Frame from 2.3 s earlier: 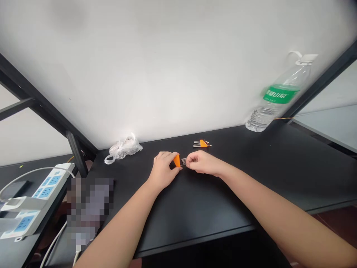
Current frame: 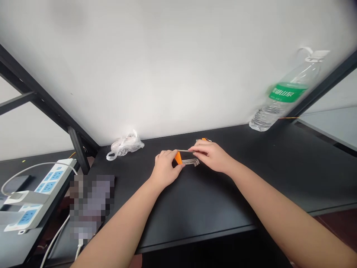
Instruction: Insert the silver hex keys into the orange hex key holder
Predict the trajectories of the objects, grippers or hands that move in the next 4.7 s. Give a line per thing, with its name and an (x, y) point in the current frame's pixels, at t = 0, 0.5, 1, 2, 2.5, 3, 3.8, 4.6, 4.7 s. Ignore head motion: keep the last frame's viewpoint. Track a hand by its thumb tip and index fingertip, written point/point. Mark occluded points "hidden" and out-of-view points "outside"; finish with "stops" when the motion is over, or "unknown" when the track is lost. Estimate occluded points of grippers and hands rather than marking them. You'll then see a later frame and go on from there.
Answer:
orange hex key holder: (178, 158) (179, 157) (184, 162) (178, 160) (179, 157) (180, 159) (181, 161) (180, 158) (181, 158)
silver hex key: hidden hidden hidden (193, 158) (188, 152) (187, 154) hidden hidden hidden
left hand: (183, 165)/(182, 155) (184, 165)/(183, 153) (189, 171)/(188, 160) (183, 166)/(182, 155) (184, 164)/(183, 153) (184, 165)/(183, 154) (185, 168)/(186, 161) (185, 164)/(184, 154) (186, 165)/(185, 154)
right hand: (197, 152)/(189, 153) (199, 150)/(191, 151) (193, 160)/(188, 160) (201, 159)/(200, 159) (197, 151)/(191, 152) (197, 153)/(191, 156) (190, 162)/(190, 163) (204, 158)/(202, 159) (200, 154)/(196, 157)

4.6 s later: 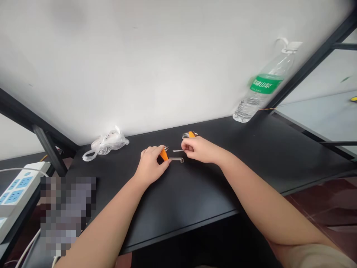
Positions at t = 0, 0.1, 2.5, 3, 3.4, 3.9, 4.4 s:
orange hex key holder: (164, 154) (165, 154) (171, 157) (169, 157) (167, 156) (167, 157) (169, 159)
left hand: (169, 160)/(168, 150) (170, 161)/(169, 150) (178, 165)/(174, 153) (174, 165)/(172, 154) (174, 163)/(171, 154) (174, 163)/(171, 155) (175, 165)/(172, 161)
right hand: (189, 153)/(186, 154) (184, 149)/(180, 152) (187, 142)/(182, 141) (187, 163)/(187, 161) (189, 158)/(188, 158) (184, 154)/(185, 158) (179, 159)/(179, 164)

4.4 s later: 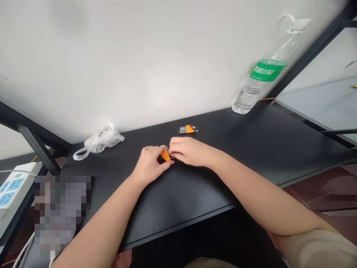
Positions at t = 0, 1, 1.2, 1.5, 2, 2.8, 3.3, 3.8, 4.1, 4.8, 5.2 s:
left hand: (171, 161)/(168, 157) (169, 157)/(166, 149) (169, 158)/(166, 150) (170, 159)/(167, 152) (170, 159)/(166, 156) (168, 158)/(167, 150) (166, 157)/(165, 147) (166, 156)/(165, 145) (167, 156)/(165, 145) (168, 158)/(166, 149) (169, 161)/(168, 151)
right hand: (176, 154)/(175, 160) (181, 151)/(181, 154) (178, 150)/(179, 155) (176, 151)/(175, 156) (175, 151)/(174, 155) (172, 154)/(173, 158) (183, 159)/(183, 159) (185, 155)/(184, 156) (185, 157)/(185, 157) (177, 155)/(178, 159) (176, 156)/(176, 162)

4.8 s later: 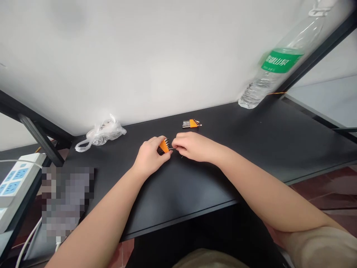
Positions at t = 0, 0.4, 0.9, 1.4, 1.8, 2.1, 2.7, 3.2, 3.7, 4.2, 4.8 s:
orange hex key holder: (164, 146) (166, 149) (164, 147) (161, 146) (162, 146) (163, 147) (166, 148) (159, 144) (150, 136) stops
orange hex key holder: (193, 124) (193, 124) (193, 124) (193, 124) (193, 124) (193, 124) (193, 124) (193, 124) (183, 129) (164, 145) (168, 149)
silver hex key: (181, 155) (178, 152) (176, 150) (171, 151) (170, 149) (171, 148) hidden hidden hidden hidden hidden
left hand: (170, 152)/(168, 142) (171, 155)/(170, 145) (170, 152)/(168, 139) (165, 150)/(166, 138) (167, 151)/(167, 138) (168, 152)/(168, 138) (171, 153)/(169, 139) (164, 149)/(161, 132) (153, 144)/(150, 137) (162, 152)/(166, 146) (168, 151)/(171, 150)
right hand: (180, 149)/(180, 153) (178, 150)/(178, 156) (181, 152)/(184, 151) (184, 151)/(184, 153) (181, 150)/(182, 153) (182, 149)/(182, 153) (175, 148)/(175, 153) (178, 141)/(174, 141) (186, 135)/(182, 134) (172, 154)/(164, 146) (172, 150)/(173, 149)

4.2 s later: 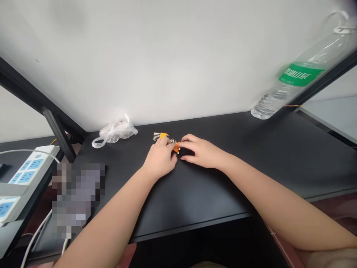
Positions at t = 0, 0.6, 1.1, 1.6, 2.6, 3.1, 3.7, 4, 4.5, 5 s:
orange hex key holder: (176, 147) (182, 152) (182, 151) (180, 152) (181, 154) (181, 152) (178, 152) (178, 151) (177, 150) (174, 149)
left hand: (175, 154)/(179, 149) (183, 154)/(185, 153) (189, 160)/(187, 144) (187, 162)/(184, 150) (189, 163)/(182, 161) (186, 161)/(181, 158) (183, 159)/(178, 158) (183, 158)/(179, 157) (184, 155)/(177, 156) (181, 154)/(175, 154)
right hand: (185, 158)/(178, 148) (187, 153)/(188, 152) (190, 142)/(189, 142) (183, 149)/(186, 155) (185, 153)/(193, 154) (184, 150)/(189, 156) (186, 152)/(190, 155) (184, 144)/(190, 152) (184, 137)/(191, 147) (191, 137)/(200, 144)

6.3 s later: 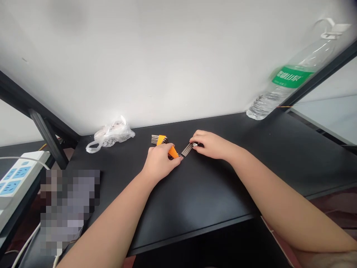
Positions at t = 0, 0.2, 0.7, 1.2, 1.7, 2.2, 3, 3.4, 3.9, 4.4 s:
silver hex key: hidden hidden hidden hidden hidden hidden hidden (185, 146) (192, 141) (183, 142)
left hand: (181, 158)/(176, 153) (181, 158)/(177, 147) (187, 163)/(184, 152) (183, 163)/(176, 160) (179, 158)/(173, 155) (180, 159)/(172, 157) (181, 159)/(173, 157) (181, 158)/(175, 149) (178, 156)/(174, 144) (180, 155)/(176, 143)
right hand: (196, 148)/(190, 145) (195, 149)/(192, 146) (185, 160)/(186, 164) (190, 155)/(191, 158) (193, 151)/(201, 156) (196, 155)/(191, 147) (193, 149)/(189, 146) (194, 144)/(191, 144) (203, 142)/(200, 139) (196, 141)/(190, 143)

